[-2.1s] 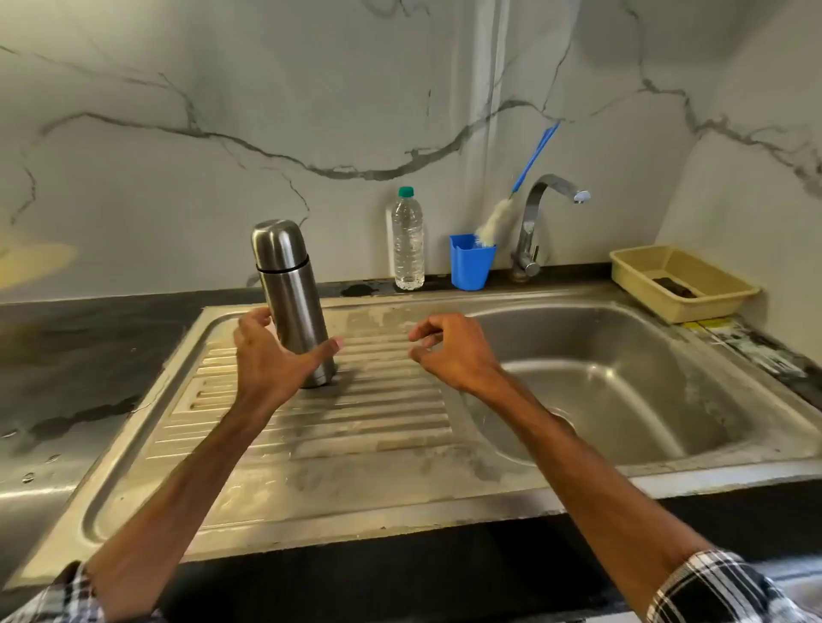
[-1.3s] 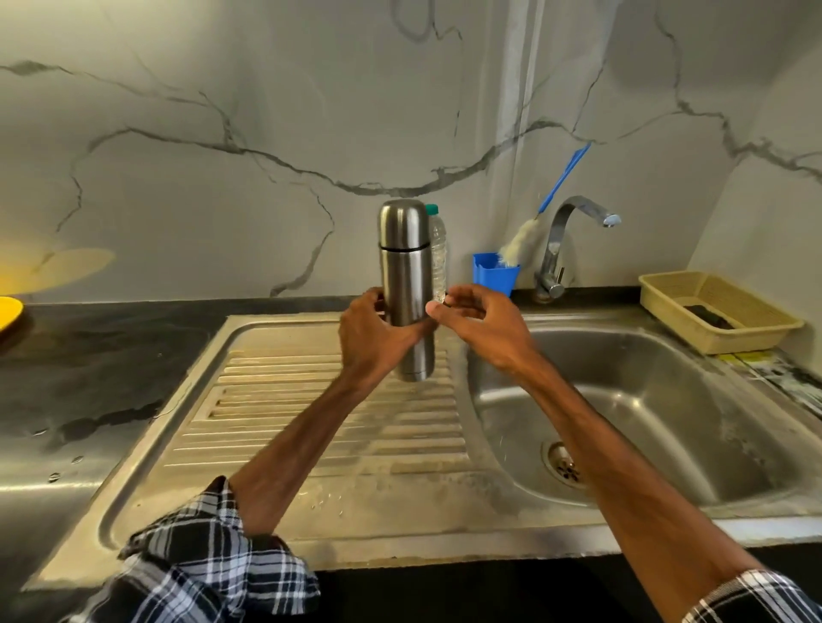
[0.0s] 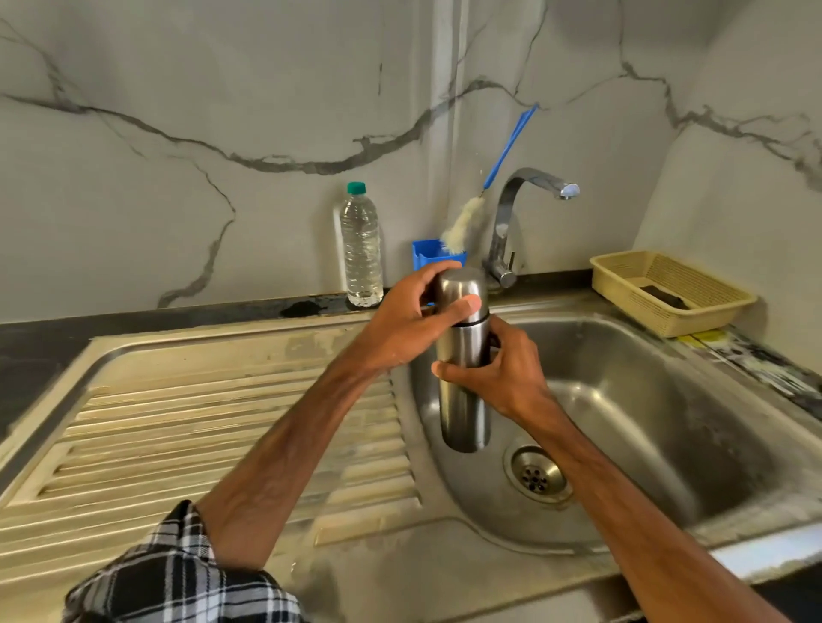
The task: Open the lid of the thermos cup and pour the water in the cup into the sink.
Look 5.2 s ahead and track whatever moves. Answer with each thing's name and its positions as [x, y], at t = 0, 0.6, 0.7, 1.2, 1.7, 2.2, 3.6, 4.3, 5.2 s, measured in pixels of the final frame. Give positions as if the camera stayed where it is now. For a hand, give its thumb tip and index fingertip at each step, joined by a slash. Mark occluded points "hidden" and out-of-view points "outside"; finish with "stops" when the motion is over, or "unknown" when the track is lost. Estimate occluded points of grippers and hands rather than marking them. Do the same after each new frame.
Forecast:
steel thermos body: [464, 383] [474, 380] [480, 382] [477, 382] [476, 379] [465, 385] [431, 379] [468, 396] [476, 388]
steel thermos cap: [462, 294] [461, 298] [476, 294] [470, 294] [469, 289] [450, 293] [289, 343] stops
black thermos stopper: hidden hidden hidden hidden hidden hidden [412, 297] [454, 298] [452, 296]
left hand: [482, 300]/[463, 268] [495, 295]/[438, 281] [496, 306]/[466, 279] [499, 309]/[462, 265] [500, 318]/[464, 264] [484, 301]/[445, 283] [303, 354]/[293, 312] [464, 313]/[459, 281] [487, 304]/[453, 277]
right hand: [437, 370]/[462, 336] [439, 370]/[471, 344] [446, 364]/[477, 341] [442, 365]/[475, 343] [443, 363]/[472, 332] [430, 374]/[459, 340] [396, 370]/[429, 330] [439, 388]/[459, 340] [437, 373]/[467, 345]

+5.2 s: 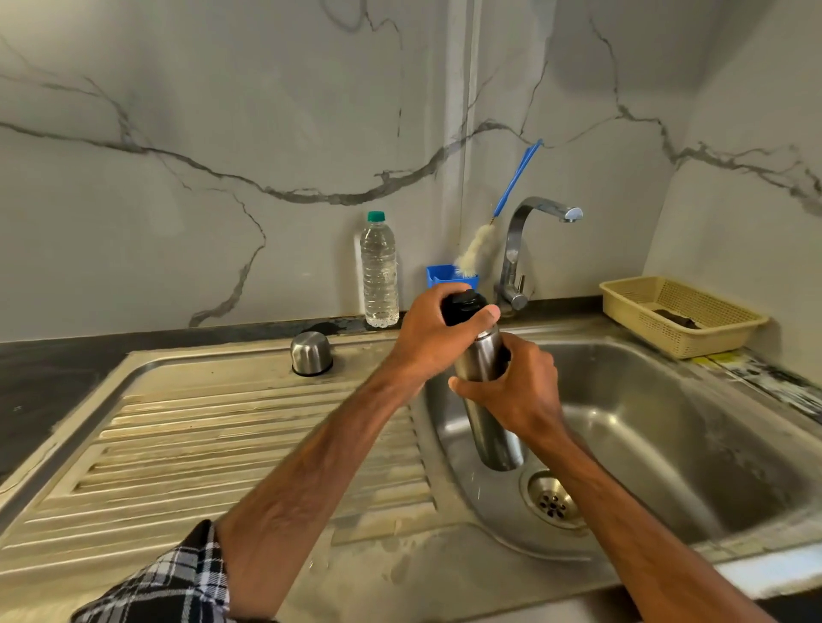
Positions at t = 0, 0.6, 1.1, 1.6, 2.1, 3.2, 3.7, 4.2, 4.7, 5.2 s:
steel thermos body: [489, 398] [482, 398] [482, 400] [481, 401] [480, 396] [482, 394] [499, 385] [587, 368] [591, 363] [597, 349]
black thermos stopper: [465, 308] [454, 308] [455, 309] [460, 308] [424, 273] [363, 344] stops
left hand: [498, 314]/[466, 292] [496, 310]/[468, 296] [502, 305]/[455, 299] [498, 310]/[452, 298] [451, 265]/[417, 262] [368, 355]/[354, 333] [402, 359]/[392, 333] [444, 381]/[439, 368] [426, 398]/[431, 382] [433, 394]/[435, 380]
right hand: [452, 383]/[480, 357] [444, 385]/[473, 356] [444, 387]/[473, 354] [444, 387]/[475, 354] [449, 394]/[474, 354] [450, 390]/[479, 352] [466, 386]/[496, 345] [554, 390]/[565, 326] [559, 387]/[560, 322] [566, 380]/[565, 312]

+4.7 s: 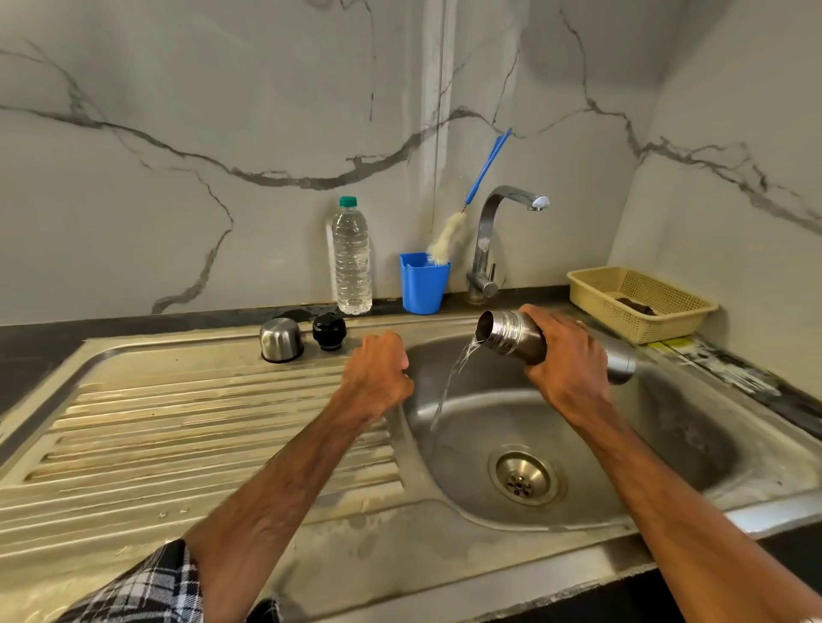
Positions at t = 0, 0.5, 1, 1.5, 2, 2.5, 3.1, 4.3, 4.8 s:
steel thermos body: [555, 347] [561, 333] [567, 328] [570, 323] [572, 319] [572, 316] [576, 314] [575, 309] [572, 304]
left hand: [397, 382]/[402, 367] [404, 378]/[406, 365] [408, 377]/[407, 364] [409, 374]/[408, 363] [409, 370]/[406, 355] [413, 367]/[412, 356] [397, 381]/[404, 363] [392, 386]/[392, 373] [394, 388]/[393, 372]
right hand: [525, 371]/[527, 308] [532, 364]/[531, 298] [540, 359]/[538, 294] [540, 356]/[540, 290] [542, 353]/[538, 288] [541, 352]/[534, 288] [545, 349]/[536, 286] [543, 343]/[533, 286] [542, 341]/[526, 286]

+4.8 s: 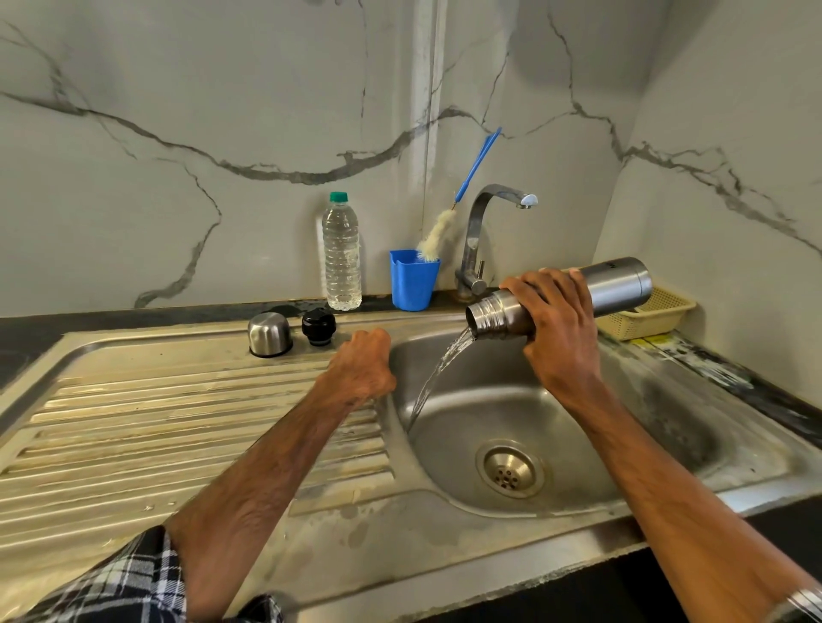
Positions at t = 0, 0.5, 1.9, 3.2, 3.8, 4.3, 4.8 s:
steel thermos body: [559, 299] [549, 294] [544, 247] [429, 262] [417, 284] [415, 297] [391, 312]
left hand: [384, 382]/[383, 366] [385, 381]/[385, 363] [387, 378]/[385, 353] [381, 250]/[378, 260] [416, 272]/[404, 258] [412, 298]/[401, 274] [394, 305]/[378, 294]
right hand: [530, 336]/[514, 281] [523, 338]/[501, 283] [539, 314]/[491, 274] [464, 298]/[477, 283] [416, 363]/[445, 312] [412, 364]/[449, 310] [426, 319]/[436, 309]

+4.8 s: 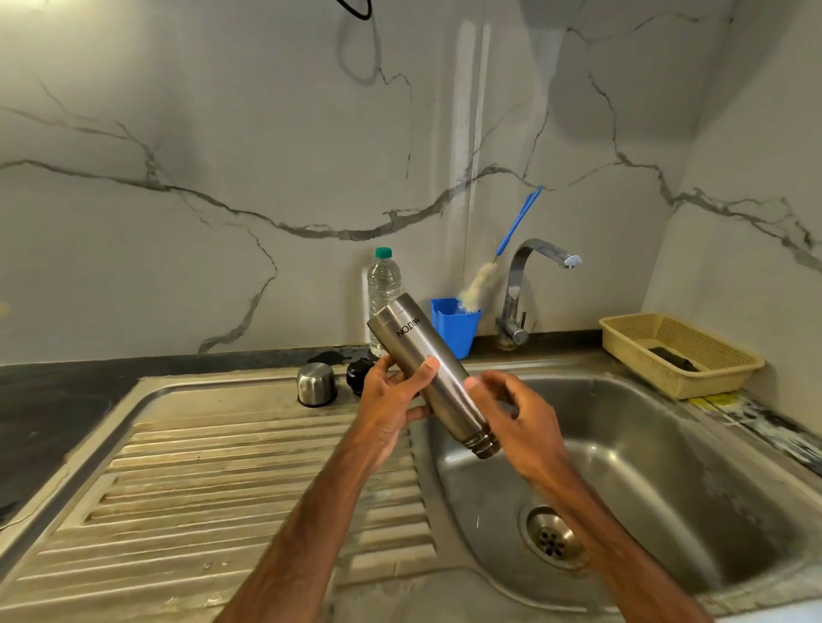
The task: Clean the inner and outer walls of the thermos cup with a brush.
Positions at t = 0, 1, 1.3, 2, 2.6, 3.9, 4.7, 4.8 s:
steel thermos body: [433, 374] [434, 381] [426, 376] [436, 385] [430, 373] [352, 347] [341, 347] [338, 348]
blue and white bottle brush: [492, 263] [489, 268] [488, 250] [470, 264] [573, 208] [574, 398] [561, 417] [560, 415]
left hand: [437, 369]/[421, 353] [429, 377]/[414, 361] [418, 375]/[407, 360] [429, 384]/[414, 367] [430, 366]/[410, 355] [346, 346]/[335, 346] [332, 343]/[329, 346] [329, 344]/[326, 348]
right hand: [469, 386]/[478, 371] [505, 269]/[497, 258] [504, 237]/[495, 236] [487, 255]/[483, 254] [609, 213]/[585, 205] [589, 411]/[580, 396] [576, 434]/[565, 439] [577, 434]/[565, 436]

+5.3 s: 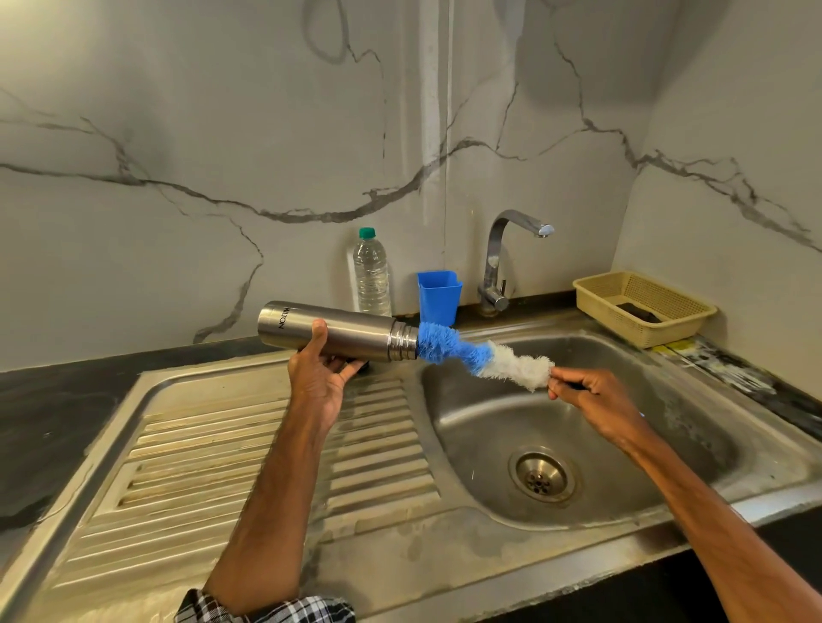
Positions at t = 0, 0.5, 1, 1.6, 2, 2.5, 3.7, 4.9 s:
steel thermos body: [338, 333] [343, 333] [376, 336] [377, 341] [383, 348] [395, 336] [406, 346] [406, 341]
blue and white bottle brush: [539, 374] [516, 381] [500, 389] [496, 392] [493, 408] [487, 385] [487, 379] [496, 370]
left hand: [330, 327]/[326, 331] [338, 327]/[328, 333] [372, 329]/[360, 330] [372, 334]/[362, 340] [376, 338]/[367, 342] [389, 329]/[377, 330] [404, 342]/[398, 341] [401, 339]/[392, 335]
right hand: [553, 387]/[544, 395] [537, 395]/[525, 401] [513, 399]/[515, 421] [511, 403]/[519, 425] [509, 412]/[519, 434] [509, 402]/[503, 410] [513, 397]/[512, 381] [528, 390]/[524, 368]

